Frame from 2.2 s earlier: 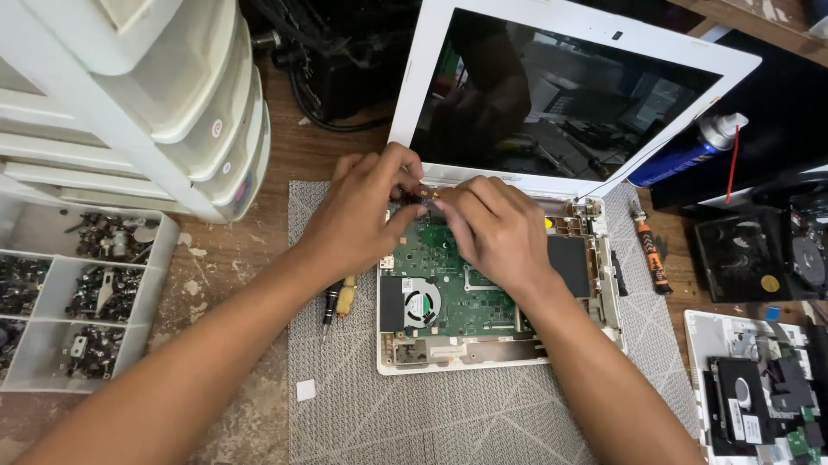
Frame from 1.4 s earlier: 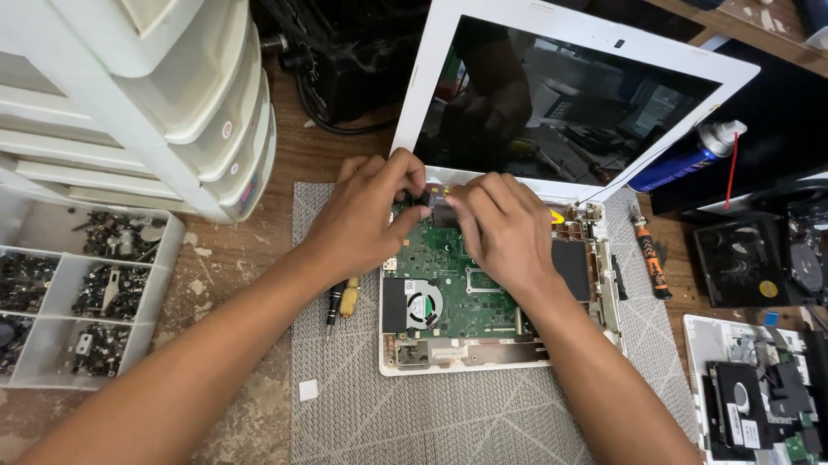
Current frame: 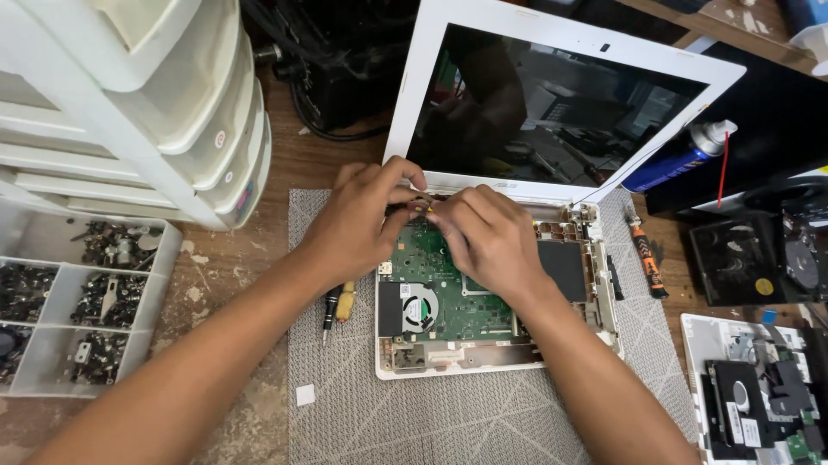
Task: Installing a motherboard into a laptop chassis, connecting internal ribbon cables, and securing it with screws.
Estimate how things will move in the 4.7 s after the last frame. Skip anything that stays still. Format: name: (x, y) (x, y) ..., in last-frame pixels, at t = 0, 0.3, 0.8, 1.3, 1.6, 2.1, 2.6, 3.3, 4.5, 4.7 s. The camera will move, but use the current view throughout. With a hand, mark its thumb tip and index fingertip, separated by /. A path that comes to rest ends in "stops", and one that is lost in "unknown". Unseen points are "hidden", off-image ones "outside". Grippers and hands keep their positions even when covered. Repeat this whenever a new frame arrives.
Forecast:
left hand: (408, 215)/(422, 191) (407, 215)/(425, 189) (403, 209)/(423, 191) (405, 202)/(420, 179) (407, 207)/(427, 179) (400, 210)/(426, 185) (401, 205)/(428, 178) (404, 204)/(427, 173) stops

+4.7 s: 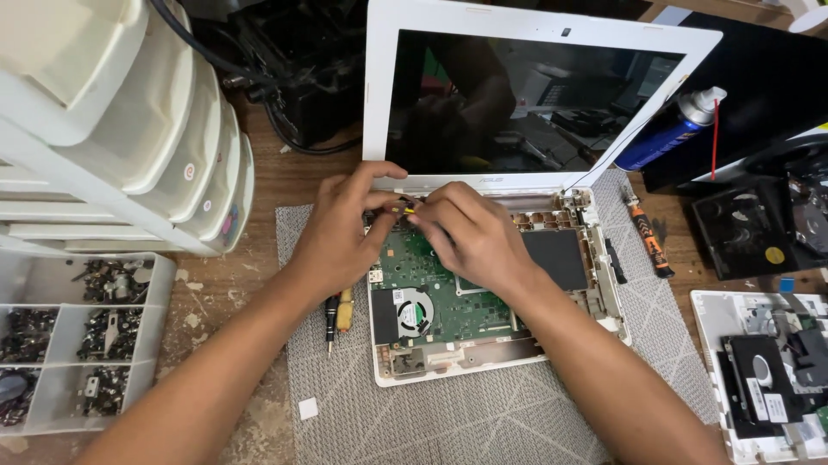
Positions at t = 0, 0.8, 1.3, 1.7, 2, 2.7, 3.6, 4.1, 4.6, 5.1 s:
small yellow-handled brush: (410, 211) (419, 203) (424, 223) (409, 231) (413, 234) (409, 233) (430, 218) (422, 215) (418, 214) (405, 219)
black laptop display cable: (405, 199) (400, 197) (399, 195) (398, 195) (397, 195) (399, 197) (400, 202) (400, 209) (399, 210) (391, 215)
right hand: (419, 212)/(418, 219) (426, 204)/(429, 213) (430, 224)/(432, 228) (419, 227)/(422, 238) (423, 235)/(426, 245) (418, 233)/(426, 242) (436, 223)/(444, 229) (430, 212)/(426, 216) (423, 213)/(418, 220) (412, 215)/(412, 225)

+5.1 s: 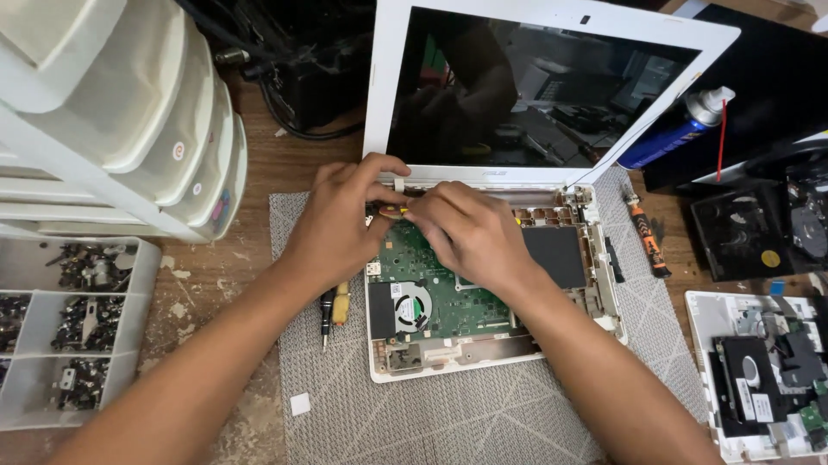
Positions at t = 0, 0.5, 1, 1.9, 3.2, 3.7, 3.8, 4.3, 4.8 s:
small yellow-handled brush: (405, 211) (439, 210) (407, 222) (415, 220) (408, 223) (409, 216) (408, 215) (410, 215) (435, 222)
black laptop display cable: (389, 205) (399, 187) stops
left hand: (384, 220)/(409, 174) (387, 200)/(406, 167) (390, 193)/(407, 171) (387, 187)/(406, 169) (386, 186)/(403, 170) (387, 194)/(404, 174) stops
right hand: (412, 207)/(412, 217) (430, 211)/(431, 214) (414, 220)/(422, 234) (419, 219)/(421, 227) (413, 227)/(424, 235) (413, 220)/(422, 228) (413, 219)/(419, 225) (414, 217)/(421, 223) (423, 224)/(435, 225)

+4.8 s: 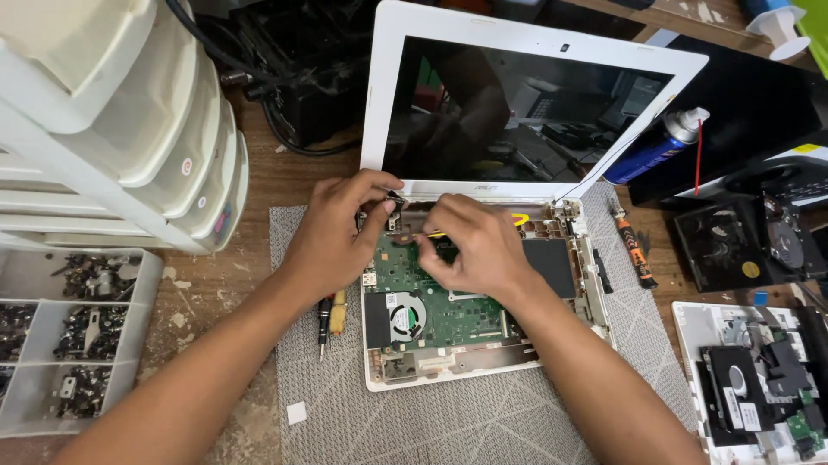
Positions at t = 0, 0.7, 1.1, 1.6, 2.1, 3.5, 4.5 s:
small yellow-handled brush: (430, 235) (401, 233) (407, 238) (432, 212) (419, 206) stops
left hand: (384, 207)/(402, 185) (386, 204)/(402, 187) (385, 203)/(406, 184) (384, 207)/(402, 187) (387, 216)/(407, 185) (387, 217)/(407, 176) (392, 222)/(409, 183)
right hand: (419, 237)/(430, 238) (409, 226)/(410, 237) (409, 237)/(421, 245) (430, 215)/(435, 221) (420, 208)/(422, 213) stops

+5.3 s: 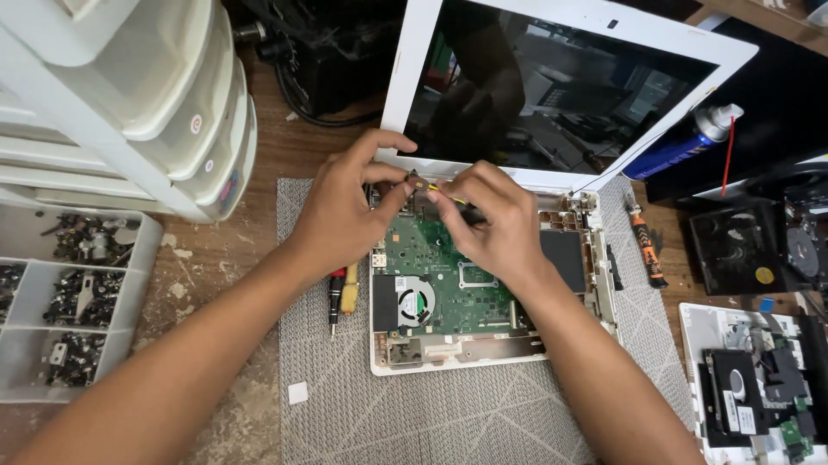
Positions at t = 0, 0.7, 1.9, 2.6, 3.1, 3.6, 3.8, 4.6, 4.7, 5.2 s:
small yellow-handled brush: (435, 189) (459, 194) (449, 191) (443, 193) (437, 191) (434, 189) (429, 188) (432, 189) (438, 180) (433, 189)
right hand: (432, 189)/(437, 199) (454, 190)/(457, 199) (444, 188)/(451, 202) (437, 192)/(448, 204) (434, 193)/(445, 204) (438, 193)/(445, 205) (431, 194)/(439, 206) (432, 192)/(443, 207) (439, 187)/(450, 201) (434, 193)/(444, 206)

